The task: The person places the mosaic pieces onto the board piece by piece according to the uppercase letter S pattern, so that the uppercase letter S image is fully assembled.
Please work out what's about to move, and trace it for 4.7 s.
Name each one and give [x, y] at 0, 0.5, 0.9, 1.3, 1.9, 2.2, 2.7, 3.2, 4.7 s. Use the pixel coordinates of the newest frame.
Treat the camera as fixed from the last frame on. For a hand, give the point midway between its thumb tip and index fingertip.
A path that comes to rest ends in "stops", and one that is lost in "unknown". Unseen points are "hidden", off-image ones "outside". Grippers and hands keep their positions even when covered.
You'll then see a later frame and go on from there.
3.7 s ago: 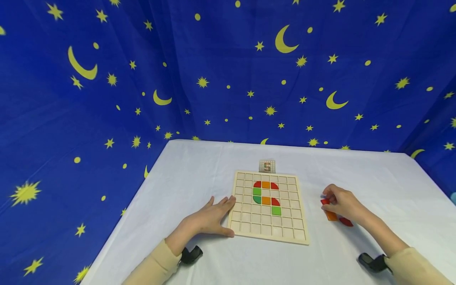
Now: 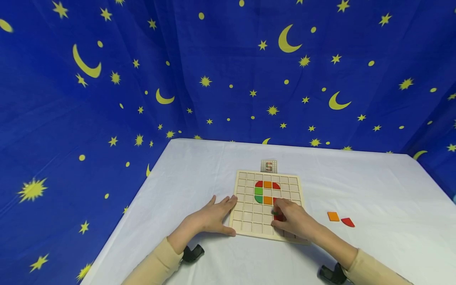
orange square mosaic piece: [333, 216] [333, 216] [333, 216] [333, 216] [333, 216] [333, 216] [333, 215] [333, 214] [283, 198]
right hand: [271, 219] [271, 218] [281, 204] [314, 195] [333, 200] [331, 207] [329, 217] [329, 215] [280, 200]

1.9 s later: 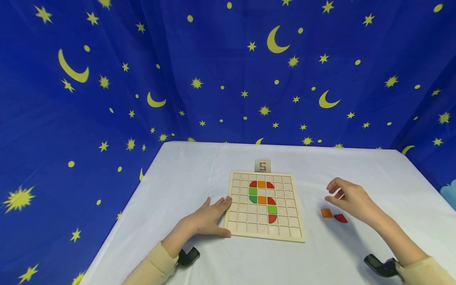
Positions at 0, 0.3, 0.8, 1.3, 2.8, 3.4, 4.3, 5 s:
orange square mosaic piece: [326, 213] [326, 213] [326, 212] [325, 211] [276, 197] [262, 203] [262, 217] [263, 218]
right hand: [325, 197] [323, 204] [322, 214] [322, 212] [274, 199] [260, 206] [258, 219] [285, 202]

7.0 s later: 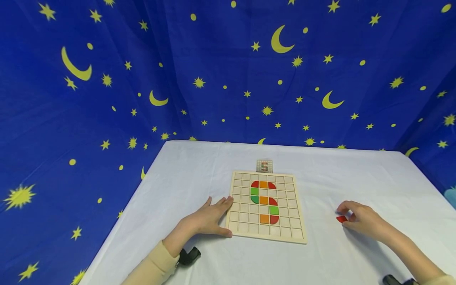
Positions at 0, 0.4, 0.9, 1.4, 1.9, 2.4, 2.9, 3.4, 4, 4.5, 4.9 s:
red quarter-circle mosaic piece: [342, 219] [342, 219] [341, 214] [338, 201] [319, 200] [296, 198] [269, 199] [256, 203] [254, 213] stops
right hand: [338, 220] [338, 220] [338, 215] [335, 202] [316, 201] [293, 199] [266, 200] [253, 204] [249, 214] stops

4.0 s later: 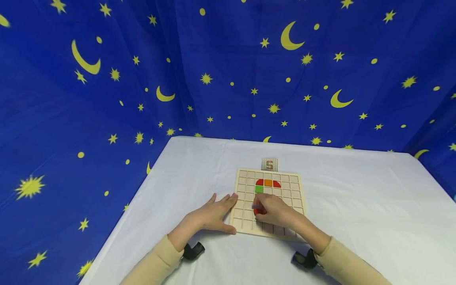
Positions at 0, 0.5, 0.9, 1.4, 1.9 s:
right hand: [253, 212] [253, 213] [253, 214] [255, 208] [307, 189]

